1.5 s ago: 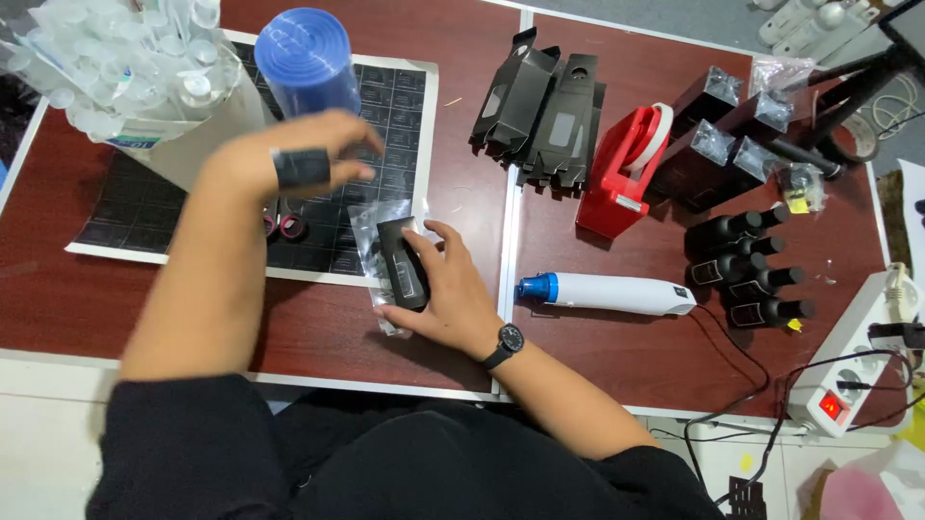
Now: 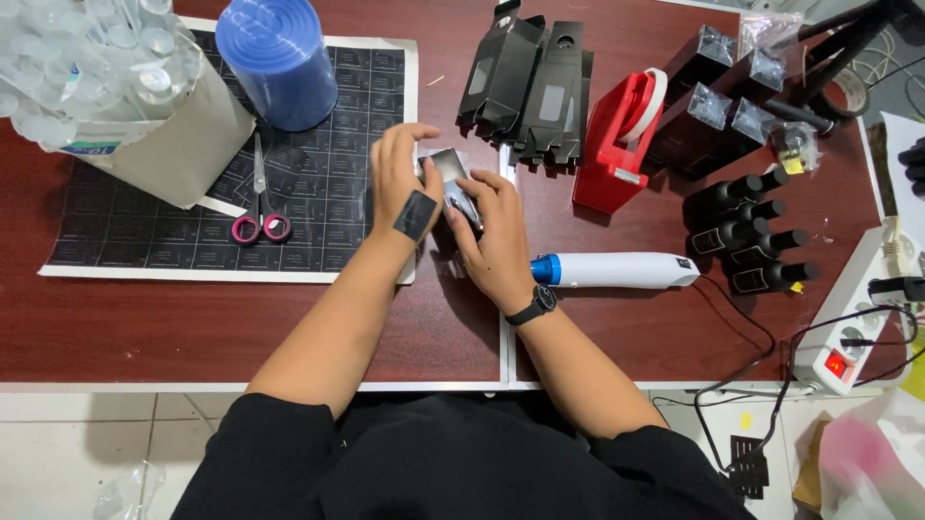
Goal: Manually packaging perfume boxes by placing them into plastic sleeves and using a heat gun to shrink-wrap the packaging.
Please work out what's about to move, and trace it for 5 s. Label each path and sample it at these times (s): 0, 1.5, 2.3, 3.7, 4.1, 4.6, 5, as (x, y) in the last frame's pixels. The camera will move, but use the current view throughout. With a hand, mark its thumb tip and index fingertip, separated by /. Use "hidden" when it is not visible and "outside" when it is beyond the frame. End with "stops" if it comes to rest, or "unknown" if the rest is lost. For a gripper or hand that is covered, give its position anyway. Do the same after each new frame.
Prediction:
black perfume box: (451, 191) (450, 154) (411, 132) (453, 164) (463, 157) (458, 154) (448, 154)
black label sticker: (415, 215) (380, 209) (346, 198) (388, 219) (393, 217) (397, 221) (378, 216)
left hand: (427, 163)/(436, 139) (438, 142)/(416, 107) (391, 123)/(369, 90) (460, 159)/(443, 125) (459, 155)/(461, 120) (471, 165)/(441, 114) (431, 141)/(437, 119)
right hand: (451, 207)/(460, 177) (487, 190)/(478, 179) (446, 224)/(442, 190) (434, 235)/(493, 155) (444, 227)/(492, 157) (441, 220)/(469, 172) (446, 215)/(487, 151)

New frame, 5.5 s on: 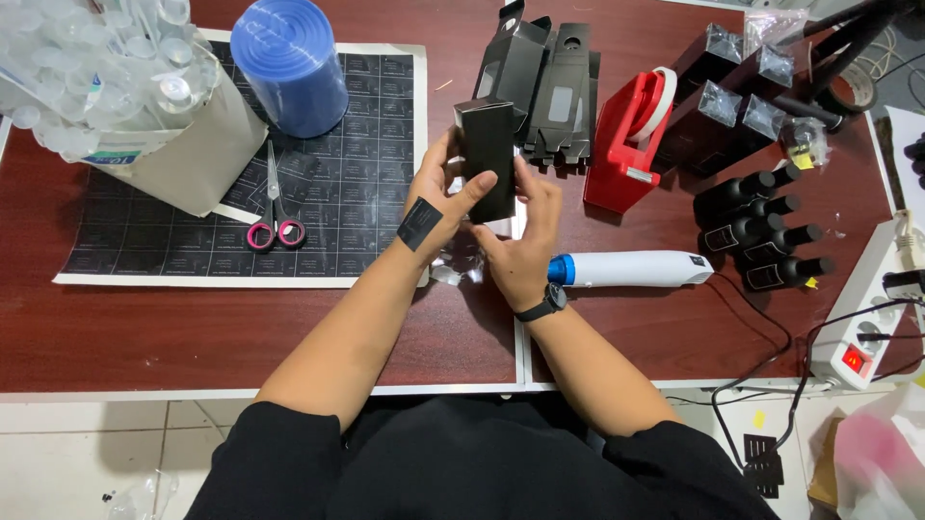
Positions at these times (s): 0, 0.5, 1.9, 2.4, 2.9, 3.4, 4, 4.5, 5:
black perfume box: (487, 160) (459, 161) (480, 162) (479, 161) (479, 160) (469, 156) (450, 148) (462, 164) (488, 195)
black label sticker: (419, 222) (404, 214) (446, 238) (447, 237) (448, 238) (442, 239) (432, 253) (507, 233) (545, 191)
left hand: (497, 175)/(463, 122) (467, 149)/(453, 139) (497, 187)/(466, 150) (492, 188)/(464, 151) (490, 190)/(464, 152) (481, 184)/(452, 146) (471, 174)/(432, 141) (458, 155)/(453, 134) (469, 161)/(497, 152)
right hand: (466, 216)/(524, 157) (451, 226)/(466, 187) (456, 223)/(460, 215) (460, 224)/(466, 219) (463, 226)/(466, 223) (461, 233)/(460, 234) (444, 257)/(444, 265) (531, 234)/(531, 231) (570, 192)/(569, 185)

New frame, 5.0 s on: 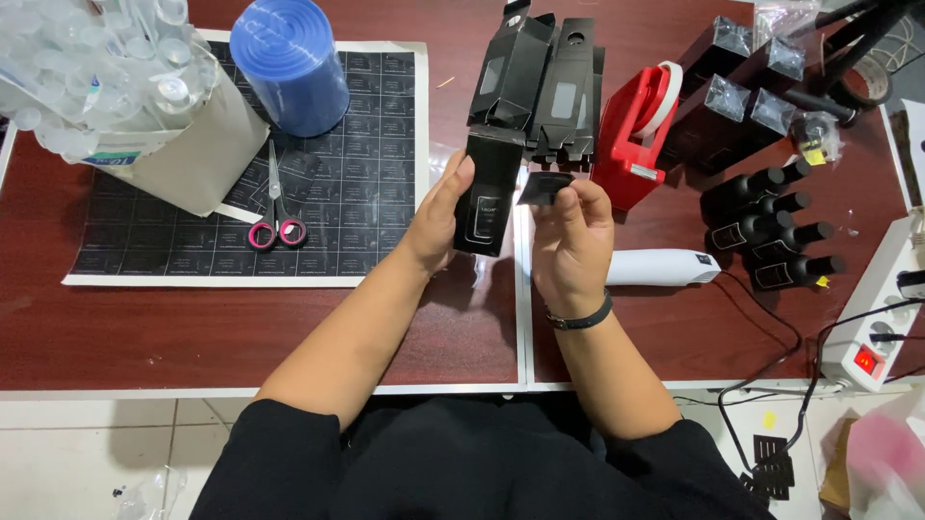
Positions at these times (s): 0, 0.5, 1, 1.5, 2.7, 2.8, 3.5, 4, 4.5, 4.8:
black perfume box: (487, 192) (492, 192) (494, 201) (493, 198) (502, 203) stops
black label sticker: (545, 188) (554, 190) (539, 185) (521, 188) stops
left hand: (468, 158)/(496, 148) (461, 160)/(492, 147) (478, 164)/(492, 168) (464, 158)/(494, 159) (485, 170)/(508, 170) (485, 171)/(508, 169) (487, 174)/(508, 164) (485, 173)/(508, 156) (489, 180)/(506, 158) (508, 189)/(509, 154)
right hand: (570, 189)/(570, 181) (570, 189)/(569, 183) (562, 189)/(563, 186) (544, 192)/(547, 191) (536, 187)/(542, 184) stops

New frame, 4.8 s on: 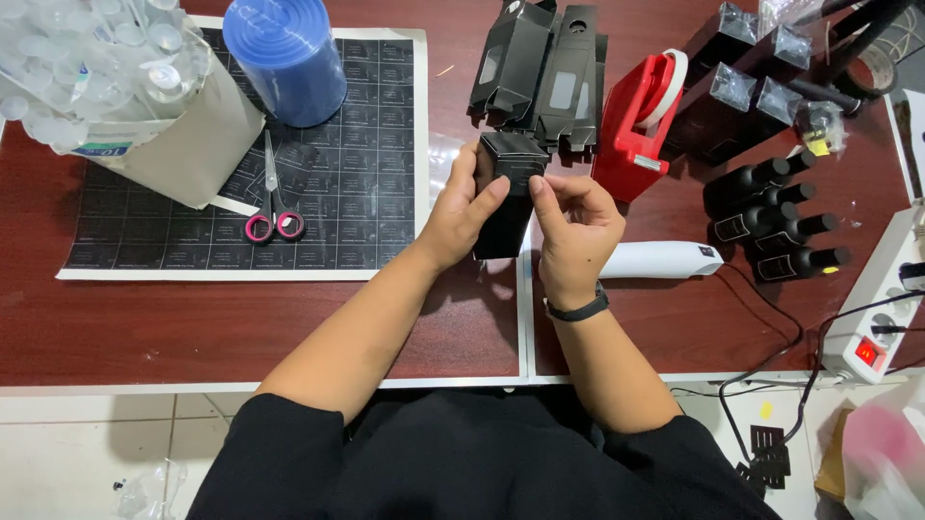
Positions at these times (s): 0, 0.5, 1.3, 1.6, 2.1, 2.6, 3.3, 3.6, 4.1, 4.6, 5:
black perfume box: (507, 195) (509, 196) (505, 197) (506, 198) (514, 202) (510, 201) (500, 200) (495, 196) (488, 171) (548, 133) (540, 147)
black label sticker: (519, 179) (519, 179) (516, 178) (517, 180) (524, 193) (523, 189) (514, 187) (502, 174) (500, 154) hidden hidden
clear plastic sleeve: (442, 165) (442, 165) (442, 165) (442, 165) (442, 165) (442, 165) (442, 165) (442, 165) (442, 165) (442, 165) (465, 220)
left hand: (510, 181)/(511, 144) (502, 179)/(509, 144) (492, 177)/(512, 144) (492, 177)/(512, 141) (505, 191)/(516, 144) (503, 184)/(515, 141) (487, 167)/(504, 141) (470, 159)/(491, 131) (455, 143)/(475, 124) (459, 176)/(414, 134) (465, 200)/(450, 171)
right hand: (533, 178)/(543, 172) (532, 178)/(549, 175) (518, 184)/(541, 135) (542, 178)/(528, 146) (558, 181)/(530, 155) (553, 182)/(526, 163) (544, 181)/(517, 151) (529, 184)/(502, 155) (471, 213)/(494, 148) (530, 163)/(568, 131) (521, 169)/(571, 122)

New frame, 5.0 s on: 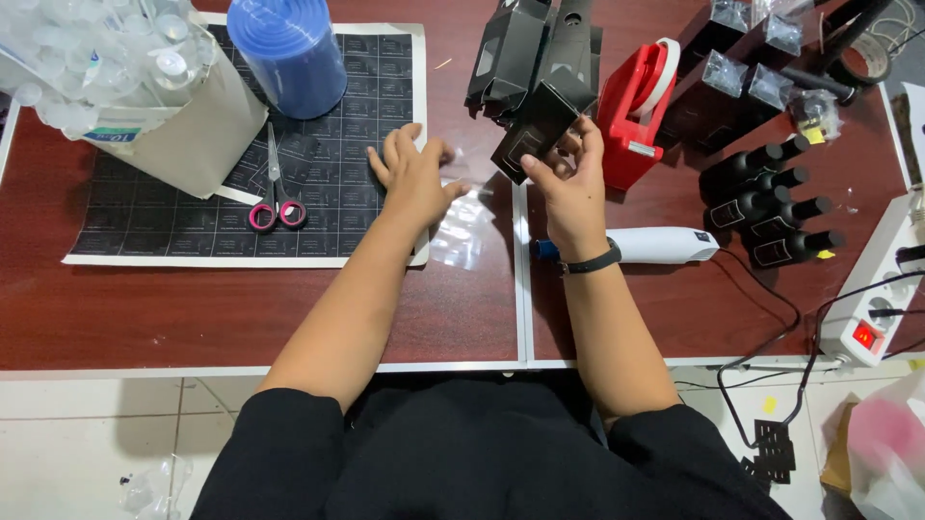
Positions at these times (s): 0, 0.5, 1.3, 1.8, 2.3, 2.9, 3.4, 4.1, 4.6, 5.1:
black perfume box: (536, 133) (488, 169) (490, 156) stops
clear plastic sleeve: (462, 202) (334, 70) (467, 168) (466, 151) (442, 141) (450, 159) (445, 140) (518, 147) (456, 238) (477, 256)
left hand: (464, 190)/(449, 161) (364, 87)/(365, 91) (453, 134)/(424, 71) (466, 152)/(443, 122) (426, 121)/(422, 126) (410, 117)/(426, 140) (419, 118)/(427, 120) (434, 144)/(457, 147) (440, 134)/(490, 117) (450, 177)/(442, 176)
right hand: (517, 154)/(565, 108) (495, 206)/(501, 152) (499, 171)/(508, 162) (502, 170)/(503, 179) (505, 167)/(504, 170) (505, 175)/(500, 196) (513, 170)/(509, 177) (588, 168)/(594, 176) (519, 205)/(520, 196) (515, 200)/(508, 185)

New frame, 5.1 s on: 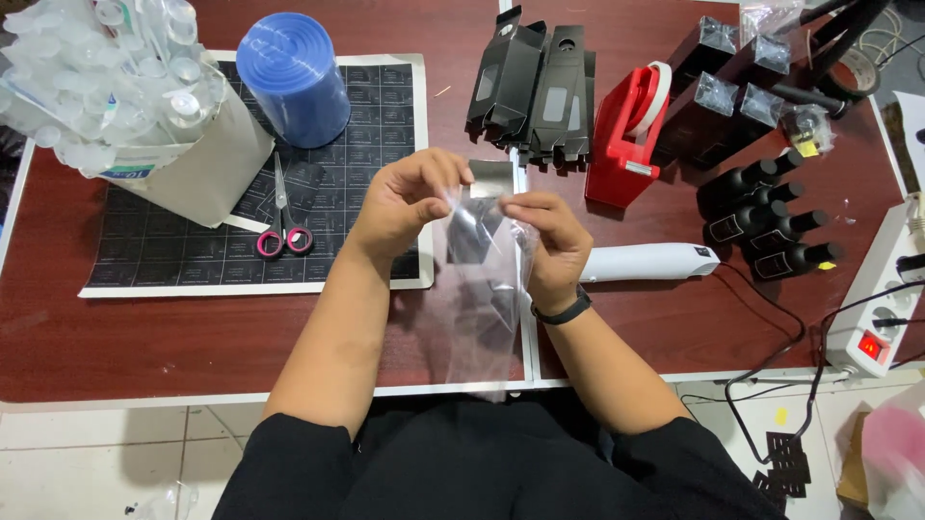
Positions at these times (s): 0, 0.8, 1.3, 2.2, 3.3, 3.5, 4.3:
clear plastic sleeve: (481, 289) (497, 304) (461, 294) (467, 269) (490, 217) (493, 206) (504, 128)
left hand: (452, 206)/(445, 204) (473, 186)/(483, 192) (484, 194)/(493, 194) (463, 180)/(465, 171) (480, 174)/(482, 170) (480, 170)/(482, 168) (474, 178)/(470, 185)
right hand: (516, 226)/(509, 211) (525, 208)/(489, 197) (533, 200)/(520, 198) (521, 178)/(520, 182) (523, 174)/(522, 177) (525, 176)/(525, 178) (518, 183)/(518, 186)

